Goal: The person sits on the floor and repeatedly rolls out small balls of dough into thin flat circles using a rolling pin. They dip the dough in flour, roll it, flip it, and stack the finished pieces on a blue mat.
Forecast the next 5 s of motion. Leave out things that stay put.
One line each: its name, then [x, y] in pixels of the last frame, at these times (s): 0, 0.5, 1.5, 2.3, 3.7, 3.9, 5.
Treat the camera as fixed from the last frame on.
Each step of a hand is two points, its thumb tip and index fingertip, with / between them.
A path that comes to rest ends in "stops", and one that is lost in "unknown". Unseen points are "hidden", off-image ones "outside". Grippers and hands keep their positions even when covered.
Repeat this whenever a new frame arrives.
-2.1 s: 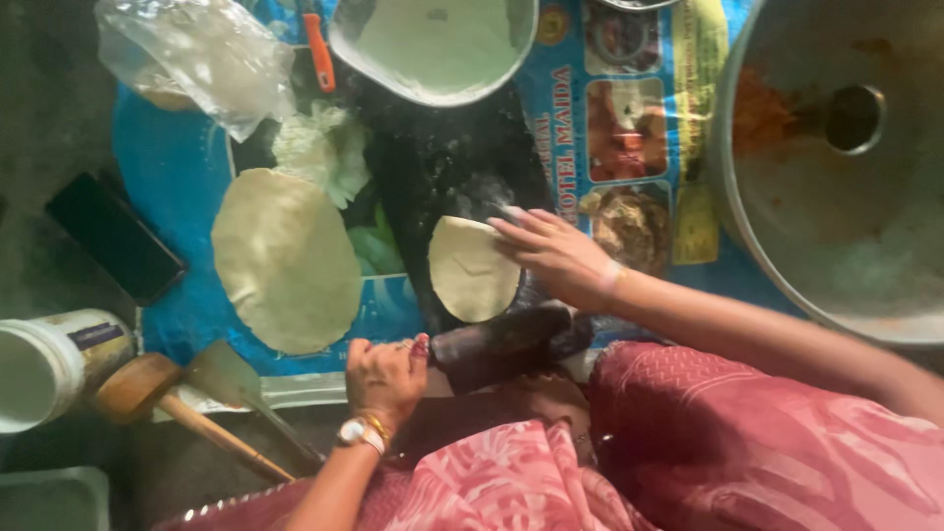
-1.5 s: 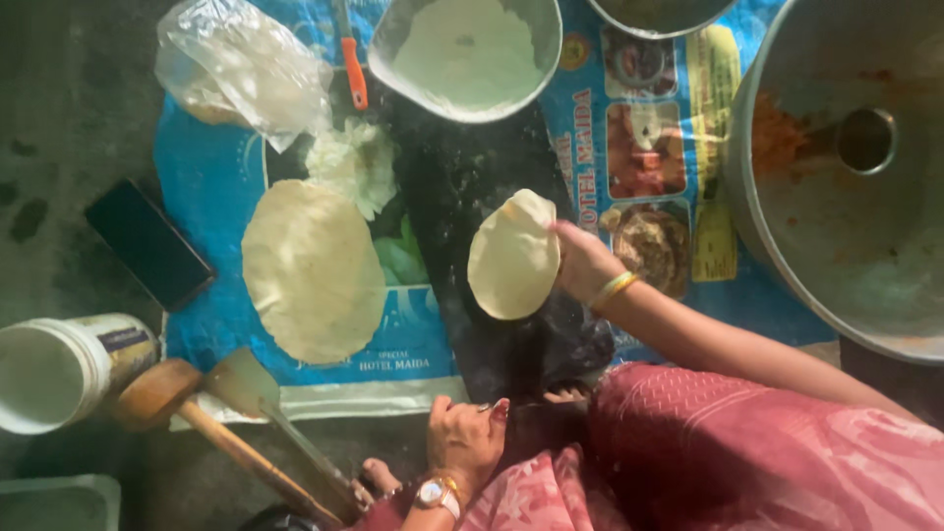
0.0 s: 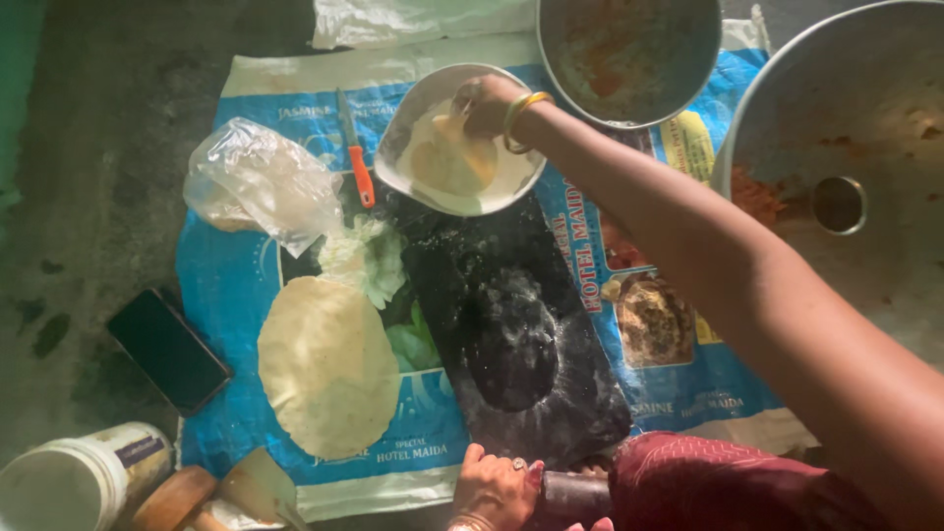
flat oval dough sheet: [450, 153] [435, 107] [511, 300] [545, 343] stops
dark rolling pin: [575, 491] [585, 491] [593, 477] [580, 312] [554, 380] [535, 348] [524, 391]
left hand: [538, 468]/[517, 479] [542, 464]/[521, 480] [545, 452]/[525, 477] [508, 271]/[491, 248] [474, 386]/[463, 389] [451, 338]/[442, 352] [443, 402]/[436, 423]
right hand: [479, 131]/[467, 117] [449, 107]/[437, 99] [564, 352]/[543, 341] [679, 286]/[677, 264] [652, 333]/[625, 301] [645, 292]/[626, 264] [618, 333]/[581, 317]

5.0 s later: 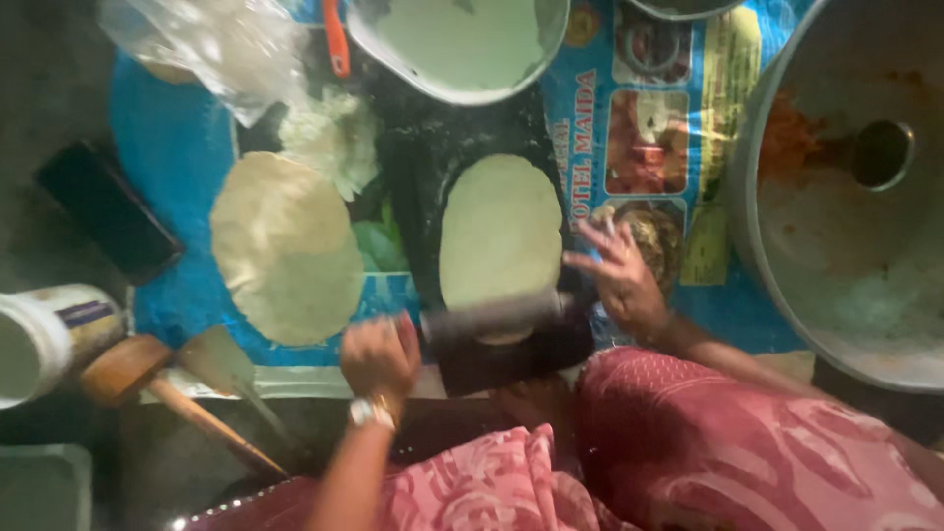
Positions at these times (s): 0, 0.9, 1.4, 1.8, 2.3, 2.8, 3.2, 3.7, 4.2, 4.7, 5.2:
flat oval dough sheet: [501, 243] [483, 254] [488, 315] [486, 205] [493, 271] stops
dark rolling pin: [494, 319] hidden hidden hidden [541, 365] [485, 264] [521, 313] [518, 340] [477, 208] [426, 208] [507, 407]
left hand: [409, 319]/[400, 337] [558, 414]/[544, 427] [566, 415]/[547, 433] [563, 423]/[555, 424] [481, 419]/[463, 392] [390, 266]/[371, 246] [448, 341]/[437, 308] [442, 373]/[433, 323] [390, 201]/[359, 168] [336, 220]/[305, 204] [458, 398]/[450, 415]
right hand: [603, 273]/[568, 251] [517, 225]/[483, 208] [545, 368]/[497, 351] [513, 297]/[478, 245] [602, 355]/[590, 305] [572, 207]/[563, 163] [600, 297]/[592, 260] [601, 330]/[599, 300] [593, 153]/[593, 121] [554, 133]/[532, 109] [575, 299]/[551, 255]

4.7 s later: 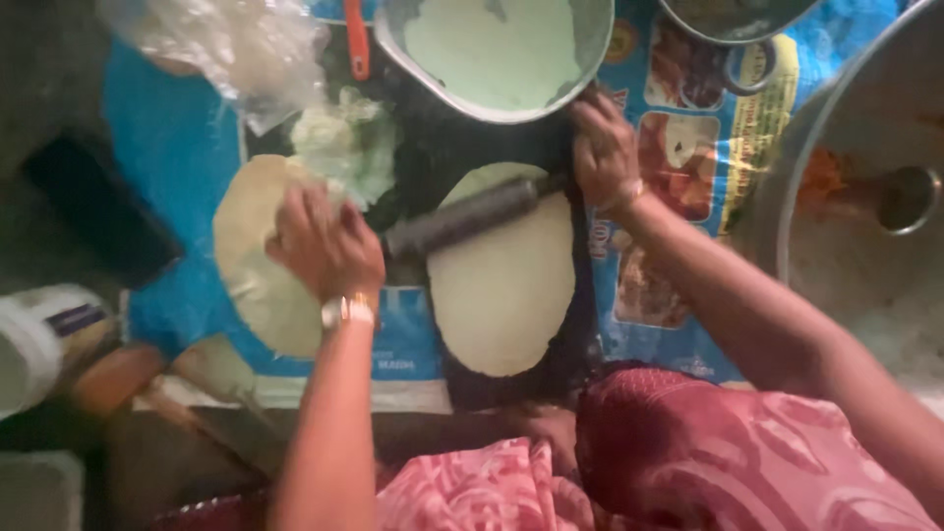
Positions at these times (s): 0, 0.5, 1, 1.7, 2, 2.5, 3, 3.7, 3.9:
flat oval dough sheet: [501, 270] [501, 270] [527, 264] [504, 306] [319, 234] [294, 270] [258, 273] stops
dark rolling pin: [463, 218] [527, 425] [551, 433] [533, 438] [533, 438] [533, 438] [533, 438] hidden hidden
clear plastic bag of dough: [218, 47] [218, 47] [218, 47] [218, 47] [218, 47] [218, 47] outside outside [228, 0]
left hand: [360, 219]/[330, 200] [471, 407]/[459, 423] [491, 403]/[481, 406] [396, 364]/[413, 362] [287, 321]/[328, 295] [297, 285]/[274, 273] [244, 34]/[229, 4] [155, 78]/outside [169, 63]/outside
right hand: [591, 144]/[571, 117] [598, 315]/[577, 269] [579, 206]/[578, 182] [547, 253]/[515, 244] [398, 257]/[388, 247] [414, 260]/[382, 264] [333, 78]/[286, 55] [262, 70]/[235, 42] [234, 34]/[227, 2]

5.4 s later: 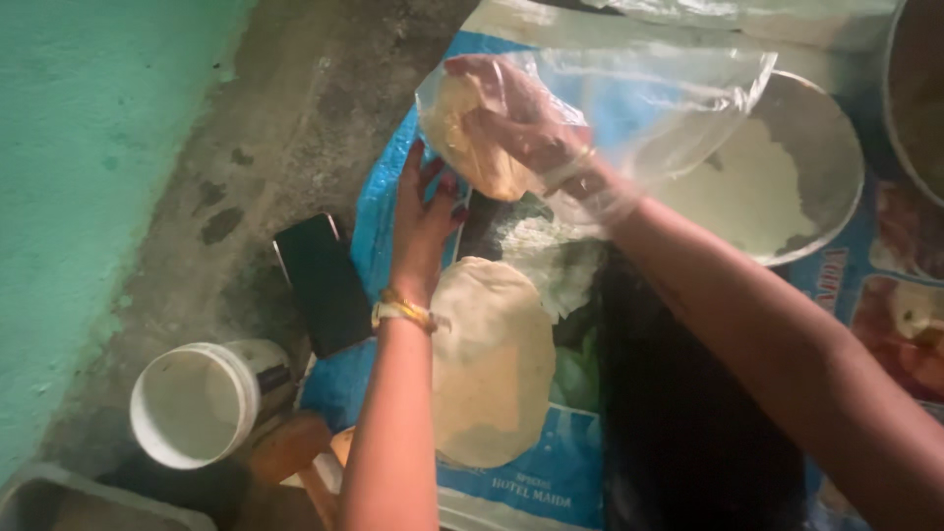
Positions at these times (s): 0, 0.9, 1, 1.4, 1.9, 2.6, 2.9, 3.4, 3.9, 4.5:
clear plastic bag of dough: [546, 125] [547, 170] [542, 162] [465, 159] [459, 134] [478, 165] stops
small round dough piece: hidden hidden hidden [530, 164] [622, 254] [848, 372] [868, 401] [872, 398] [839, 383] [862, 374]
left hand: [447, 183]/[421, 148] [481, 163]/[438, 131] [495, 173]/[438, 129] [401, 177]/[398, 160] [471, 205]/[464, 180] [777, 329]/[796, 319] [786, 332]/[793, 321] [796, 320]/[807, 321] [748, 321]/[761, 318] [762, 299]/[785, 308]
right hand: [467, 125]/[453, 71] [498, 169]/[501, 121] [509, 141]/[506, 115] [557, 121]/[537, 132] [666, 201]/[622, 218] outside/[881, 335] outside/[927, 424] [897, 408]/[902, 405] [858, 399]/[876, 392] [896, 383]/[895, 384]

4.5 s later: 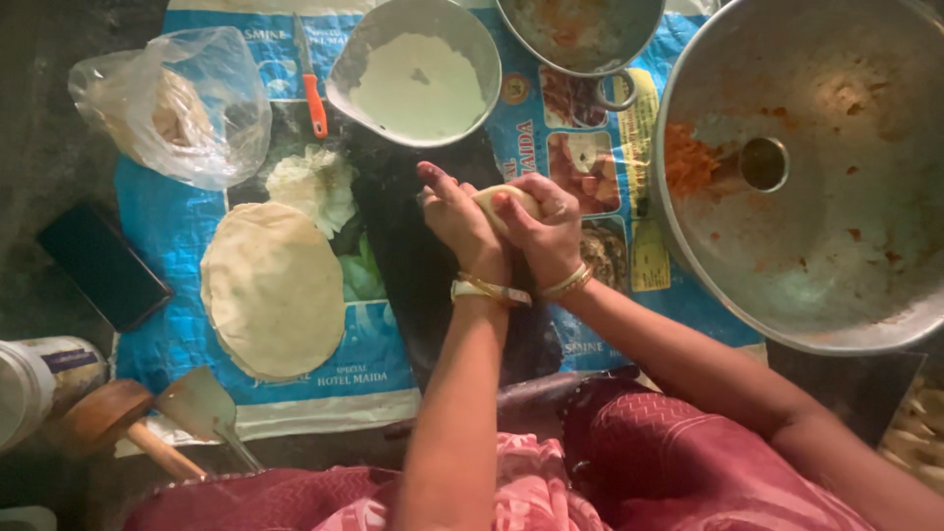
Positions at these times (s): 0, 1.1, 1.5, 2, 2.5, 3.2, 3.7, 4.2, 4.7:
dark rolling pin: [531, 395] [531, 395] [531, 395] [531, 395] [531, 395] [531, 395] [531, 395] [531, 395] [507, 401]
small round dough piece: [504, 205] [421, 131] [415, 107] [419, 117] [411, 138] hidden hidden [438, 231] [435, 259]
metal bowl of flour: [416, 72] [418, 97] [398, 89] [394, 85] [398, 86] [388, 79] [393, 75] [381, 62] [381, 62]
left hand: [429, 172]/[468, 182] [397, 156]/[371, 149] [396, 153]/[385, 144] [398, 156]/[380, 150] [403, 155]/[398, 158] [406, 160]/[391, 160] [410, 154]/[387, 154] [411, 337]/[405, 317] [432, 430]/[449, 398]
right hand: [505, 197]/[513, 201] [418, 113]/[415, 106] [422, 124]/[430, 95] [417, 118]/[431, 101] [415, 143]/[411, 127] [433, 100]/[429, 87] [414, 126]/[423, 102] [455, 228]/[450, 212] [467, 275]/[459, 258]

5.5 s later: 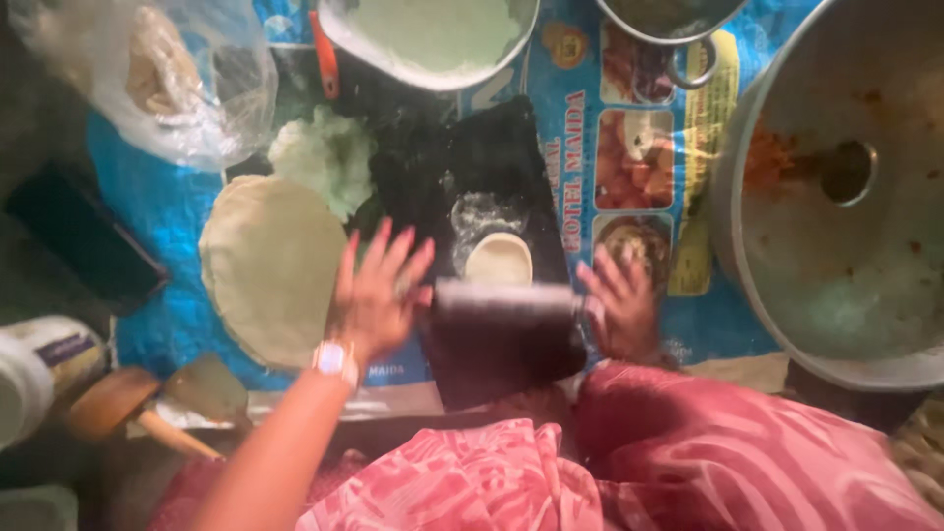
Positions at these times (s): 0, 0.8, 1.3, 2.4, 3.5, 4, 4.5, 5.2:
dark rolling pin: [504, 299] [478, 235] [486, 243] [521, 359] [517, 376] [527, 365] [527, 355] [460, 282]
small round dough piece: [499, 263] [499, 263] [499, 263] [451, 145] [387, 1] [393, 14] [443, 243] [444, 268]
left hand: [428, 281]/[427, 233] [382, 206]/[371, 175] [386, 210]/[373, 197] [447, 374]/[441, 394] [447, 370]/[432, 389] [454, 355]/[439, 378] [455, 349]/[441, 374] [377, 235]/[360, 222]
right hand: [587, 289]/[580, 255] [596, 205]/[583, 172] [595, 198]/[581, 168] [476, 78]/[459, 71] outside [430, 44]/[412, 36] [486, 290]/[463, 284] [583, 258]/[580, 256]

